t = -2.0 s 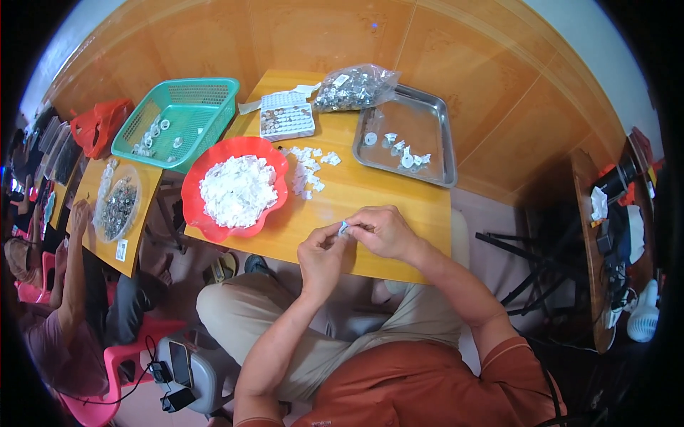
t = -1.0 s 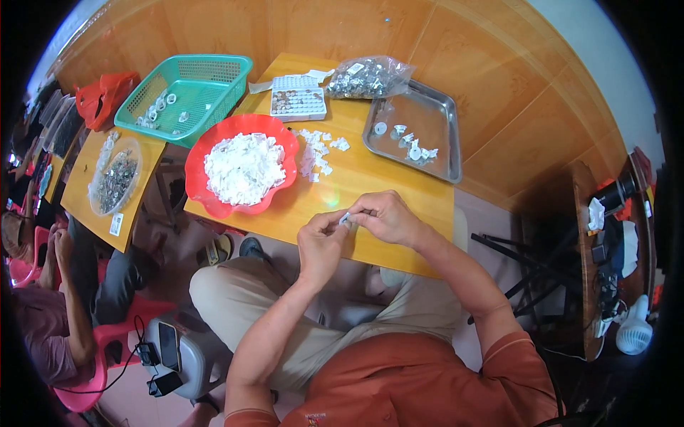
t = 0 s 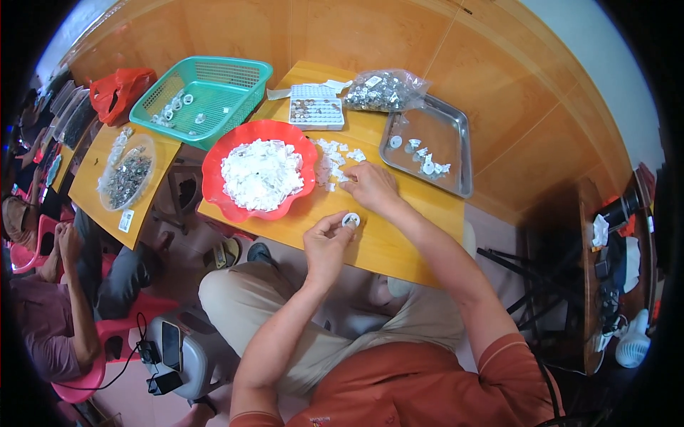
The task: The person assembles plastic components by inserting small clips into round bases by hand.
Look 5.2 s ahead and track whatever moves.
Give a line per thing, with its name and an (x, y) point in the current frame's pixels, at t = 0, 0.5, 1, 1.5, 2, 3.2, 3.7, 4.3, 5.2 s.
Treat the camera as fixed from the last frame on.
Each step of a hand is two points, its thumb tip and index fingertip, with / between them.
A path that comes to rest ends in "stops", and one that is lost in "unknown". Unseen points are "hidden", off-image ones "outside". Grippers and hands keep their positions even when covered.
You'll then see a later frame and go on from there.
small white plastic clip: hidden (348, 189) (360, 201) (364, 207) (363, 215) (366, 210) (359, 220) hidden hidden
right hand: (345, 186)/(349, 178) (354, 192)/(354, 190) (362, 203)/(362, 199) (367, 209)/(363, 203) (366, 214)/(361, 210) (369, 214)/(365, 209) (362, 219)/(359, 215) stops

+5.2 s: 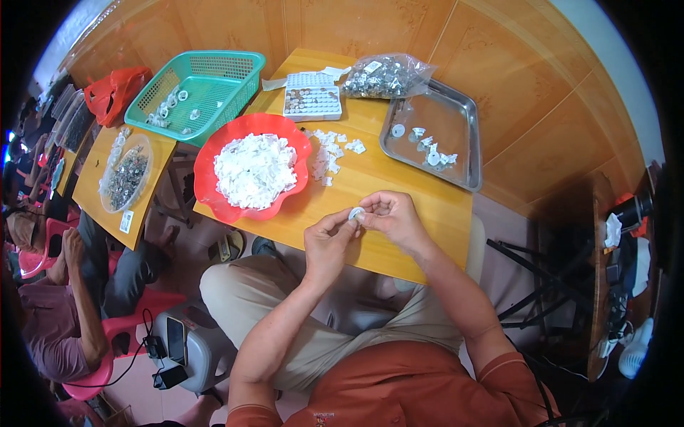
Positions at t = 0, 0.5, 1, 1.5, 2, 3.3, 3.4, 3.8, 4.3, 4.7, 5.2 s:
white round plastic base: (356, 215) (356, 218) (430, 152) hidden hidden hidden hidden hidden (428, 143) stops
white round plastic base: (195, 114) (195, 114) (195, 114) (195, 114) (195, 114) (195, 114) (195, 114) (189, 103) (309, 173) (332, 199) (319, 206)
left hand: (354, 220)/(355, 210) (355, 223)/(355, 213) (358, 222)/(356, 210) (360, 223)/(358, 214) (361, 225)/(361, 216) (356, 214)/(352, 202) (356, 212)/(351, 200) (362, 208)/(358, 196) (310, 192)/(304, 177) (331, 199)/(330, 191) (321, 210)/(311, 208)
right hand: (361, 213)/(361, 210) (362, 219)/(361, 215) (437, 151)/(435, 148) (390, 135)/(390, 132) (334, 132)/(332, 125) (207, 108)/(203, 103) (202, 111)/(198, 107) (199, 99)/(199, 96) (315, 166)/(306, 168) (339, 182)/(331, 183) (234, 91)/(251, 93)

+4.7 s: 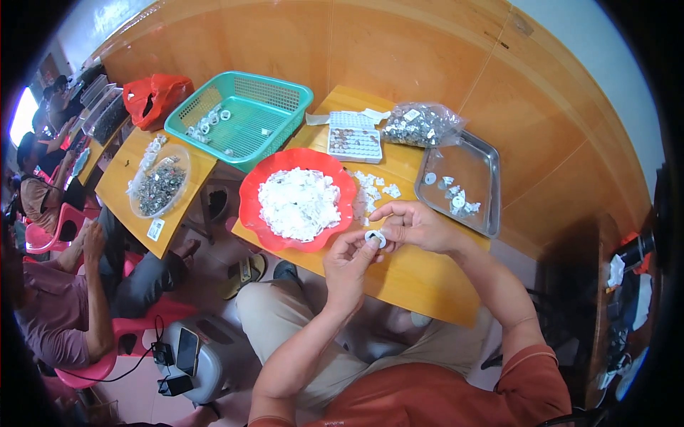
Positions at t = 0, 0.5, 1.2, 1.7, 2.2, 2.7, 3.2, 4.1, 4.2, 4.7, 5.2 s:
white round plastic base: (375, 239) (362, 244) (323, 243) (315, 243) (268, 247) (242, 256) (274, 242) hidden hidden hidden hidden
red scalloped bowl of white clips: (297, 201) (297, 201) (297, 201) (297, 201) (298, 203) (327, 209) (458, 177) (479, 163) stops
green plastic basket: (239, 118) (241, 117) (238, 121) (244, 120) (243, 118) (243, 118) (243, 118) (246, 118) (246, 118) (238, 122) (254, 133)
left hand: (373, 239)/(371, 231) (362, 248)/(353, 244) (330, 251)/(318, 243) (318, 249)/(307, 239) (268, 248)/(263, 235) (220, 250)/(238, 247) (263, 227)/(272, 234) (245, 146)/(246, 169) (243, 147)/(245, 169) (241, 158)/(245, 167) (251, 180)/(255, 187)
right hand: (384, 225)/(374, 224) (282, 121)/(296, 125) (287, 122)/(289, 123) (296, 124)/(301, 128) (347, 186)/(353, 182) (372, 210)/(365, 210) (491, 202)/(484, 197) (506, 182)/(500, 183) (507, 184)/(501, 185) (497, 213)/(491, 212) (495, 220)/(489, 216)

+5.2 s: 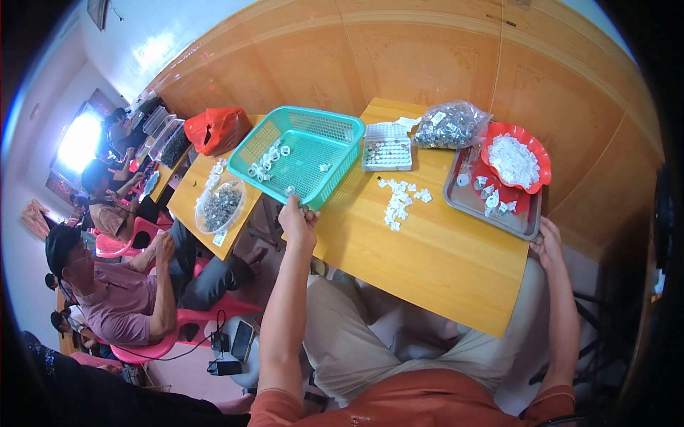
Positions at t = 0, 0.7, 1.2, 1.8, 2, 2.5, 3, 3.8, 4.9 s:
white round plastic base: hidden hidden (373, 265) (394, 256) (398, 249) (393, 240) (390, 236) (393, 238) (397, 243)
green plastic basket: (297, 155) (298, 167) stops
small silver button cell: hidden hidden hidden hidden hidden hidden hidden (405, 229) (404, 244)
left hand: (296, 195)/(299, 201) (300, 213)/(307, 226) (377, 261)/(378, 252) (395, 256)/(396, 248) (398, 251)/(399, 242) (393, 242)/(394, 232) (389, 237)/(390, 228) (389, 242)/(393, 230) (393, 250)/(396, 238)
right hand: (539, 220)/(535, 216) (542, 229)/(541, 225) (538, 237)/(538, 231) (447, 206)/(449, 201) (425, 173)/(426, 171) (394, 152)/(398, 151) (401, 154)/(398, 152) (404, 232)/(401, 228) (404, 242)/(405, 242)

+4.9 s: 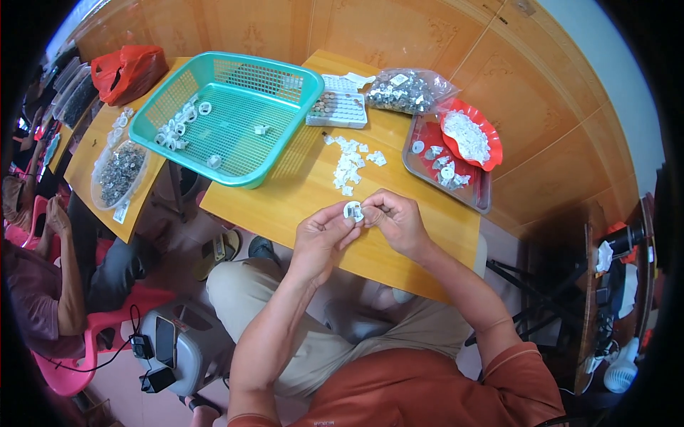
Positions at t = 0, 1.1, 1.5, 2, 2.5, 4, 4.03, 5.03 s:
right hand: (365, 210)/(363, 210) (367, 224)/(365, 216) (360, 220)/(361, 218) (365, 216)/(366, 213) (363, 218)/(363, 217) (364, 103)/(358, 97) (363, 104)/(358, 99) (360, 119)/(356, 113)

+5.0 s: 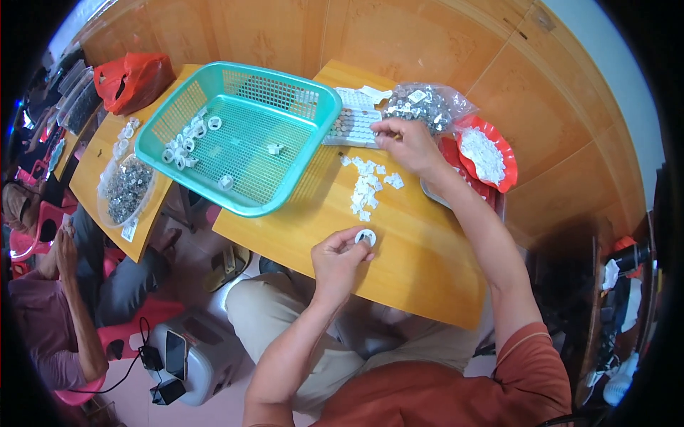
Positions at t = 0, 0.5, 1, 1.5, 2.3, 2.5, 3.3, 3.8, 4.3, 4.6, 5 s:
white round plastic base: (366, 238) (363, 236) (363, 235) (364, 235) (365, 234) (368, 236) (370, 238) (378, 244) stops
small silver button cell: (376, 133) (369, 238) hidden hidden hidden hidden hidden hidden hidden hidden hidden
left hand: (367, 241)/(366, 231) (365, 240)/(363, 227) (366, 240)/(365, 228) (367, 240)/(366, 228) (368, 239)/(368, 228) (369, 240)/(370, 229) (371, 243)/(370, 233) (377, 251)/(373, 239) stops
right hand: (380, 140)/(375, 132) (375, 243)/(373, 238) (378, 244)/(377, 236) (383, 246)/(376, 237) (376, 255)/(373, 237) (379, 251)/(375, 234) (377, 241)/(371, 231) (383, 248)/(382, 236) stops

